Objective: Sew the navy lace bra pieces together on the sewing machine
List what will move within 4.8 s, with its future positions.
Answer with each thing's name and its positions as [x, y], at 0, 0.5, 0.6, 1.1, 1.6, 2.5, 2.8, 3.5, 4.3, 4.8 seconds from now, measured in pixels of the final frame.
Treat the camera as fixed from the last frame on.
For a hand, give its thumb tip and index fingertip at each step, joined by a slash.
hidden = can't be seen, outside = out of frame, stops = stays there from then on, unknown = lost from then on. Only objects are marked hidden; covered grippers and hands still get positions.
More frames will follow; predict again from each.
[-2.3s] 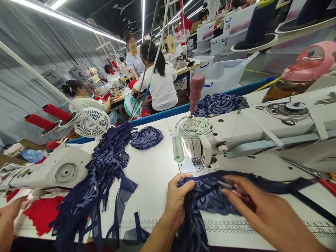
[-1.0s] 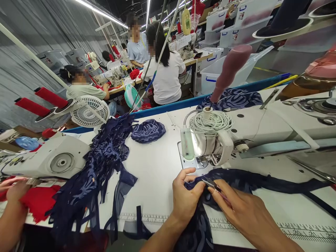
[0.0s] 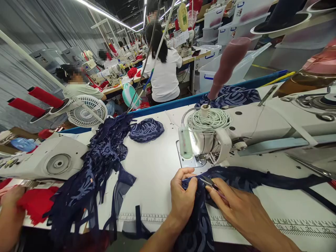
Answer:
navy lace bra: [202, 196] [202, 195] [202, 196] [202, 195] [206, 196] [209, 197] [207, 198] [206, 199] [225, 200] [219, 200]
pink thread snips: [212, 185] [213, 185] [213, 186] [211, 185] [215, 185] [222, 185] [219, 185] [216, 186] hidden hidden
left hand: [195, 177]/[194, 172] [196, 177]/[195, 171] [196, 177]/[195, 172] [196, 176]/[195, 173] [196, 172]/[199, 172] [208, 178]/[206, 180] [206, 180]/[205, 184] [205, 179]/[204, 186] [216, 188]/[204, 190] [213, 188]/[202, 189]

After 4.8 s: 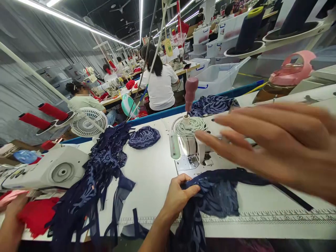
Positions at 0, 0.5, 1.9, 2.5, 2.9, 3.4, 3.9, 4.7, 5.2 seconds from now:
navy lace bra: [207, 196] [204, 196] [201, 199] [205, 200] [203, 205] [208, 205] [211, 204] [209, 193] [210, 190]
screwdriver with maroon handle: [191, 92] hidden [210, 194] [219, 183] [209, 185] hidden hidden [223, 191] [228, 209]
left hand: [202, 185]/[193, 188] [199, 187]/[194, 189] [198, 185]/[194, 189] [201, 189]/[197, 192] [202, 190]/[201, 193] [208, 195]/[200, 196] [209, 200]/[198, 195] [199, 197]/[204, 200] [200, 196]/[204, 204]

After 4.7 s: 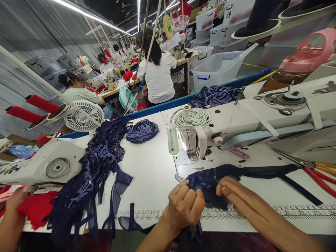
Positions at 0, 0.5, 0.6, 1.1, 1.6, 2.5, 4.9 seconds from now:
navy lace bra: [208, 189] [210, 185] [210, 185] [210, 184] [210, 184] [210, 190] [193, 198]
pink thread snips: [238, 153] [238, 153] [238, 153] [238, 153] [238, 153] [238, 153] [204, 179]
screwdriver with maroon handle: [223, 187] [228, 202] [229, 202] [230, 203] [230, 199] [234, 188] [265, 151]
left hand: [198, 193]/[203, 196] [199, 192]/[203, 199] [199, 192]/[203, 199] [200, 193]/[204, 197] [201, 193]/[205, 195] [202, 187]/[204, 187] [185, 169]/[185, 172]
right hand: [221, 191]/[218, 195] [215, 198]/[230, 216] [215, 199]/[232, 216] [216, 199]/[231, 216] [214, 194]/[225, 214] [218, 190]/[219, 186] [201, 179]/[210, 186]

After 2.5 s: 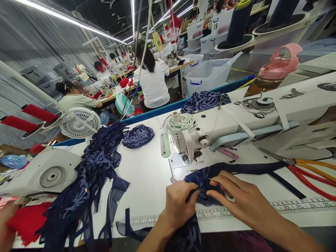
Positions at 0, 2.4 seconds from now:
navy lace bra: [203, 190] [186, 199]
pink thread snips: [228, 153] [197, 180]
screwdriver with maroon handle: [220, 185] [247, 151]
left hand: [196, 188]/[198, 187] [178, 171]/[179, 174]
right hand: [210, 189]/[211, 187] [194, 180]/[203, 187]

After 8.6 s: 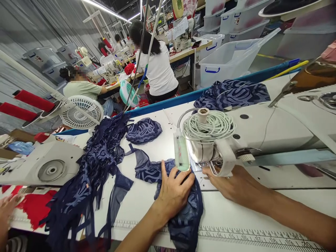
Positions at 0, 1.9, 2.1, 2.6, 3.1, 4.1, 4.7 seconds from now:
navy lace bra: [185, 209] [186, 198] [197, 203] [191, 198] [190, 194] [188, 190] [188, 196]
left hand: [190, 183]/[194, 175] [188, 163]/[192, 159] [192, 179]/[198, 174] [193, 175]/[197, 168] [193, 173]/[197, 165] [189, 170]/[197, 169] [192, 175]/[197, 175]

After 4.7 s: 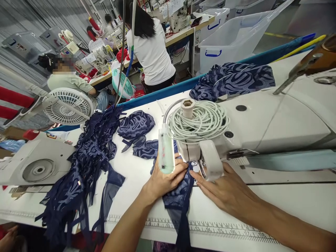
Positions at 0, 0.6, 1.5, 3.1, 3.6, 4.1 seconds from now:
navy lace bra: [178, 192] [181, 192] [183, 188] [162, 212] outside [208, 193]
left hand: [183, 171]/[189, 170] [187, 174]/[191, 170] [184, 170]/[190, 168] outside/[185, 251] outside [211, 248]/[198, 211]
right hand: [202, 180]/[190, 171] [205, 179]/[191, 174] [206, 177]/[191, 172] [198, 251]/[184, 241] unknown

